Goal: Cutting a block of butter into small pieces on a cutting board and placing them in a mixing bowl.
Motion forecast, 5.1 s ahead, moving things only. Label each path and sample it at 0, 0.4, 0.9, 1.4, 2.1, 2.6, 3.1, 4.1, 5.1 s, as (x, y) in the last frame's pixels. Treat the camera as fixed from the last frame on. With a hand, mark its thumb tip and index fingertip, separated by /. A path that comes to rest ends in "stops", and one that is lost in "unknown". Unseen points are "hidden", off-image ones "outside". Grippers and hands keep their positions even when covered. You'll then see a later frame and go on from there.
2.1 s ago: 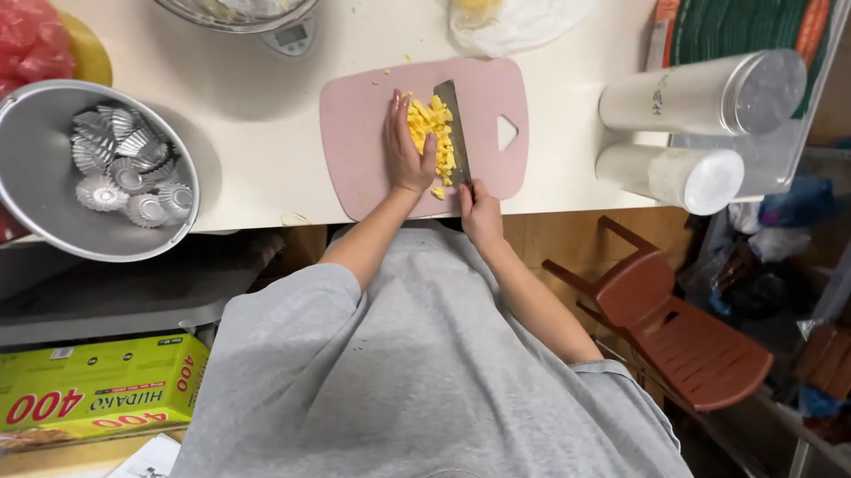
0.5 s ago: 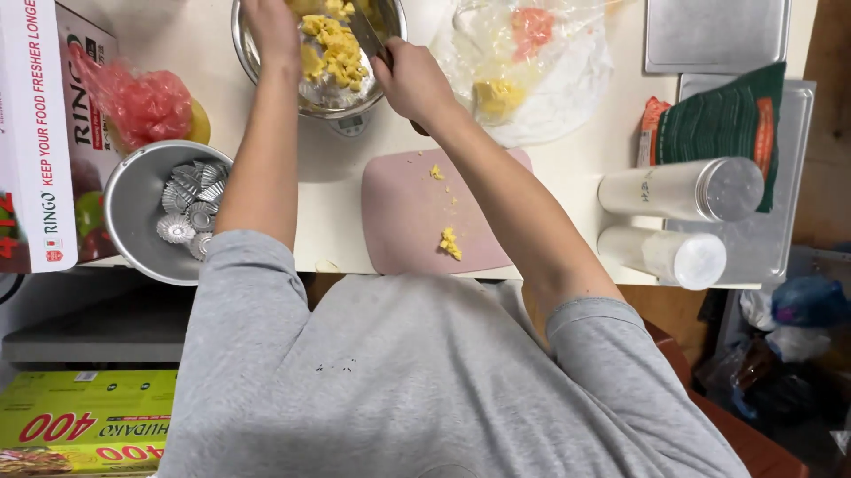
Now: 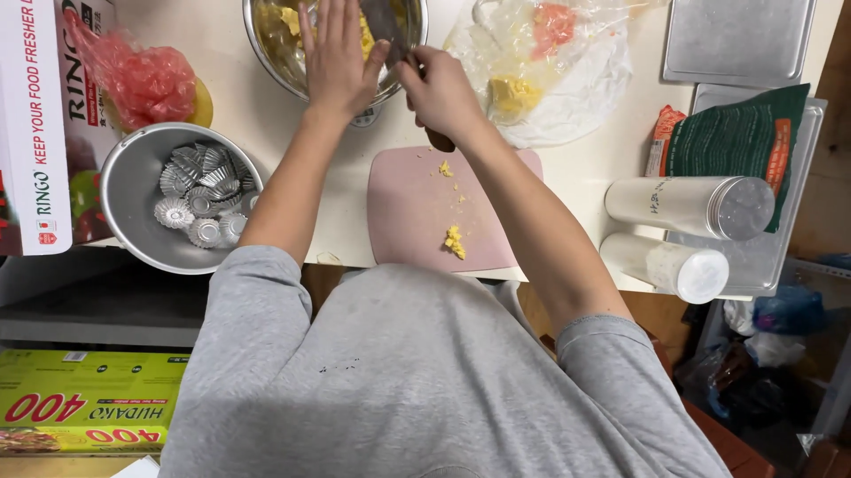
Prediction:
kitchen knife with wooden handle: (394, 42) (415, 58) (408, 55) (409, 57) (400, 66) (402, 56) (402, 63) (480, 181) (480, 248)
pile of diced butter: (364, 37) (359, 58) (358, 52) (359, 45) (356, 49) (356, 49) (355, 44) (342, 47) (342, 47)
left hand: (385, 37)/outside (352, 25)/(347, 36) (349, 46)/(354, 23) (356, 51)/(352, 27) outside (356, 22)/(345, 12) (353, 33)/(351, 19) (425, 222)/(412, 196) (472, 229)/(454, 206)
right hand: (397, 65)/(403, 80) (418, 72)/(421, 82) (420, 86)/(422, 97) (420, 90)/(421, 100) (417, 102)/(419, 114) (421, 95)/(423, 103) (424, 109)/(425, 114) (505, 200)/(512, 207) (494, 266)/(499, 283)

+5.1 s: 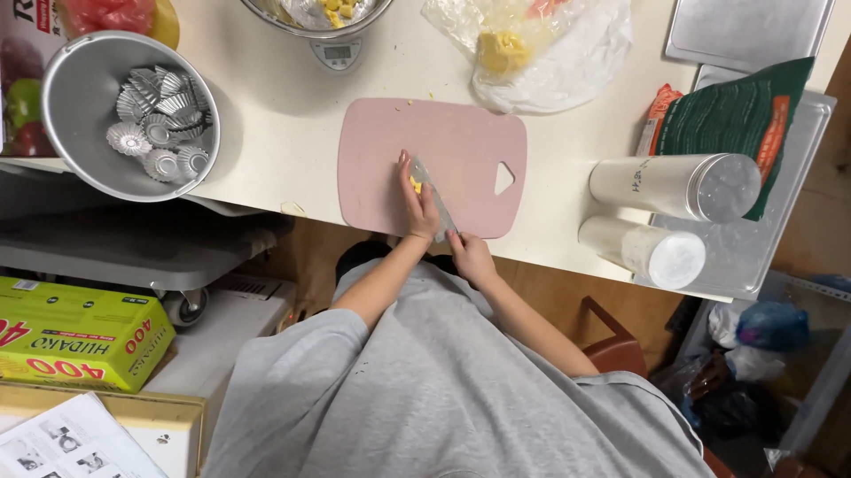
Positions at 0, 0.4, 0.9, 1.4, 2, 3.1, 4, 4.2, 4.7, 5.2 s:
kitchen knife with wooden handle: (437, 210) (425, 143) outside outside outside outside outside outside outside outside
small clump of butter bits: (416, 185) (407, 121) outside hidden hidden hidden hidden hidden hidden hidden
left hand: (426, 182)/(409, 157) (343, 132)/(343, 96) (346, 21)/outside outside outside (346, 25)/outside outside outside outside outside
right hand: (450, 229)/(454, 249) (443, 177)/(443, 205) (341, 24)/(353, 60) (348, 18)/(358, 49) outside/(354, 10) (354, 30)/(350, 1) (393, 59)/(396, 28) (365, 41)/(365, 15) (366, 27)/(366, 14) (387, 50)/(386, 12)

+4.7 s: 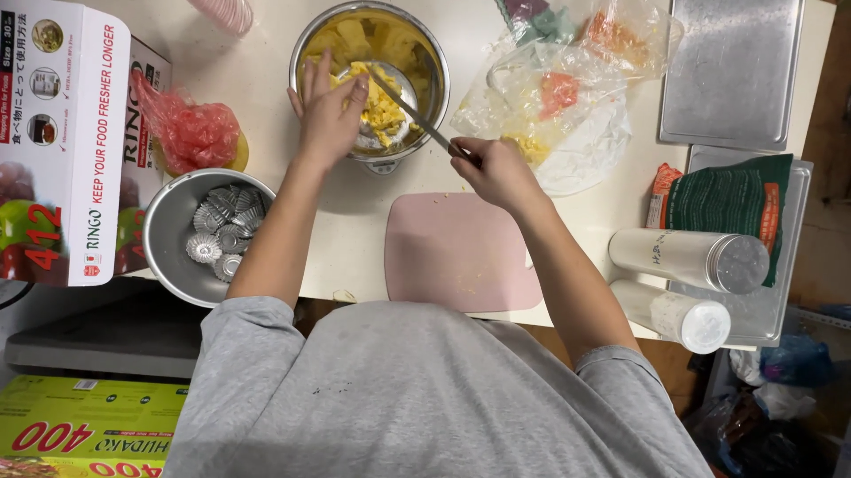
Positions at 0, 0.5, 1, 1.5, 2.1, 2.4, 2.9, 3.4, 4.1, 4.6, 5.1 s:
kitchen knife with wooden handle: (423, 123) (438, 128) (441, 129) (429, 141) (431, 168) (483, 187) (634, 235) (604, 152) (565, 159) (551, 162) (525, 173)
clear plastic butter wrapper: (521, 109) (521, 109) (521, 109) (521, 109) (521, 109) (521, 109) (540, 115) (534, 132) stops
left hand: (367, 87)/(368, 81) (394, 120)/(385, 98) (331, 53)/(373, 60) (364, 79)/(369, 74) (396, 119)/(393, 104) (403, 125)/(396, 111) (553, 124)/(535, 127) (579, 236)/(584, 230) (536, 185)/(534, 184) (567, 95)/(556, 84) (536, 111)/(533, 93)
right hand: (456, 162)/(453, 150) (472, 176)/(471, 150) (475, 183)/(476, 158) (462, 175)/(457, 170) (452, 195)/(449, 176) (506, 241)/(509, 217) (621, 280)/(617, 271) (603, 201)/(598, 203) (571, 193)/(553, 209) (562, 180)/(546, 202) (541, 182)/(532, 198)

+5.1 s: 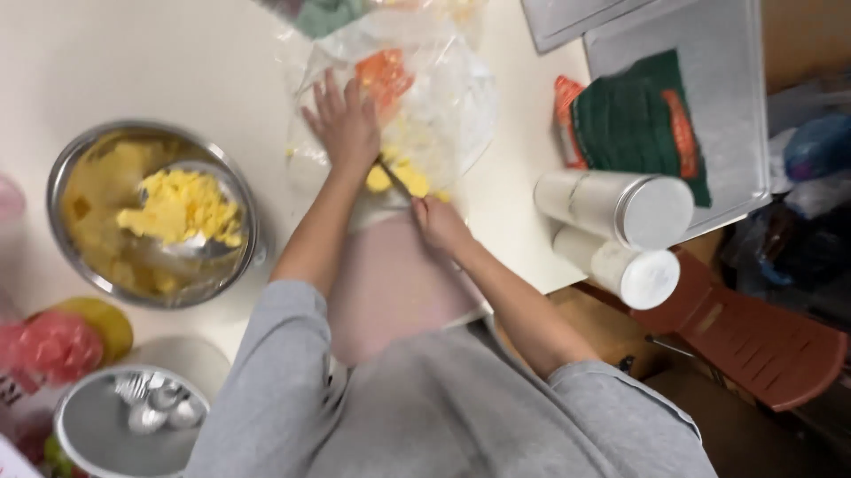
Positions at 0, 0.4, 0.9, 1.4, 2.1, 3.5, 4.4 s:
kitchen knife with wooden handle: (398, 181) (424, 152) (505, 217) (442, 192) (394, 176) (388, 162) (389, 158)
slice of butter: (414, 181) (414, 181) (436, 180) (427, 265) (399, 263) stops
left hand: (371, 94)/(355, 72) (390, 123)/(382, 100) (421, 182)/(423, 174) (417, 254)/(409, 240) (396, 87)/(375, 86) (387, 74)/(365, 101) (381, 76)/(361, 94)
right hand: (417, 187)/(422, 197) (448, 194)/(446, 212) (523, 248)/(511, 271) (471, 219)/(469, 246) (417, 192)/(428, 213) (401, 176)/(420, 195) (401, 167)/(418, 184)

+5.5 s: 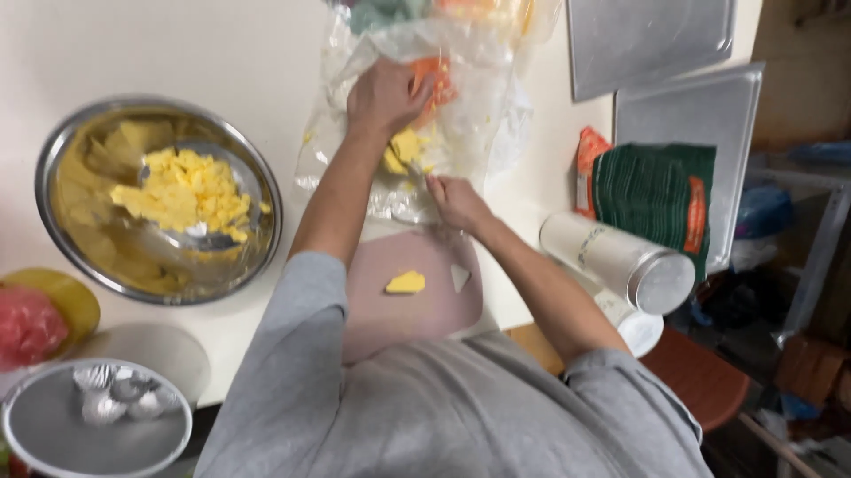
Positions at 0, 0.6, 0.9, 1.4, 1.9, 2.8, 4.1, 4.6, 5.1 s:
kitchen knife with wooden handle: (418, 173) (413, 160) (438, 154) (487, 174) (501, 218) (470, 280) (442, 298) (438, 297) (425, 302)
bunch of butter chunks: (410, 143) (410, 143) (410, 143) (414, 183) (418, 219) (430, 267) (387, 295) (382, 279) (396, 271)
left hand: (430, 82)/(406, 94) (417, 75)/(403, 89) (400, 133)/(387, 104) (417, 134)/(432, 116) (422, 226)/(424, 209) (430, 280)/(431, 262) (382, 314)/(359, 295) (377, 319)/(358, 299) (383, 324)/(378, 307)
right hand: (428, 180)/(434, 197) (429, 179)/(435, 196) (465, 188)/(470, 218) (510, 208)/(498, 237) (523, 248)/(510, 274) (488, 309)/(484, 325) (464, 322)/(470, 332) (463, 325)/(463, 343) (455, 325)/(461, 334)

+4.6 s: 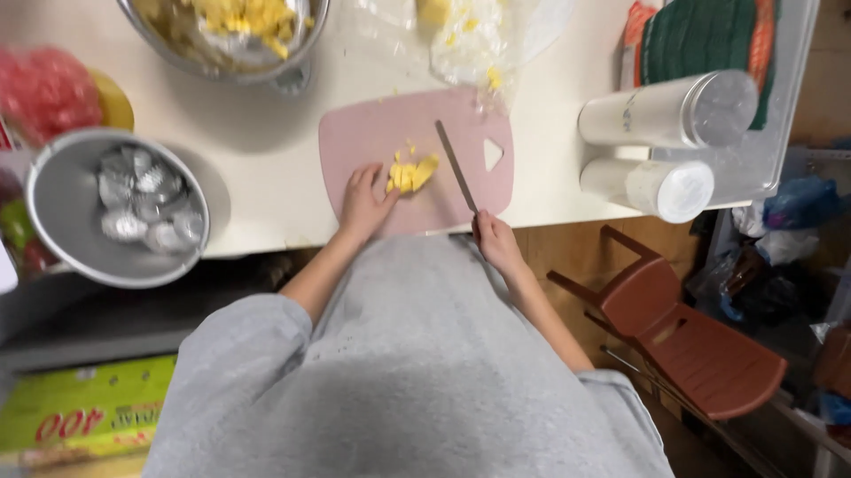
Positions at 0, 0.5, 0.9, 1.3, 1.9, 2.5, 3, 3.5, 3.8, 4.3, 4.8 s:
kitchen knife with wooden handle: (460, 178) (446, 182) (456, 187) (450, 181) (484, 182) (553, 207) (493, 191) (434, 198) (430, 190) (428, 179) (425, 163)
left hand: (395, 192)/(380, 167) (401, 191)/(400, 164) (469, 115)/(454, 93) (467, 114)/(453, 76) (436, 158)/(428, 136) (517, 211)/(519, 206) (443, 205)/(445, 188) (406, 151)/(395, 124) (416, 146)/(395, 114) (408, 138)/(390, 108) (409, 120)/(389, 92)
right hand: (482, 211)/(480, 238) (474, 209)/(478, 231) (473, 200)/(479, 223) (466, 193)/(471, 214) (507, 209)/(507, 219) (566, 238)/(551, 261) (523, 219)/(522, 243) (454, 203)/(470, 210) (447, 185)/(466, 200) (442, 176)/(463, 188) (441, 161)/(455, 172)

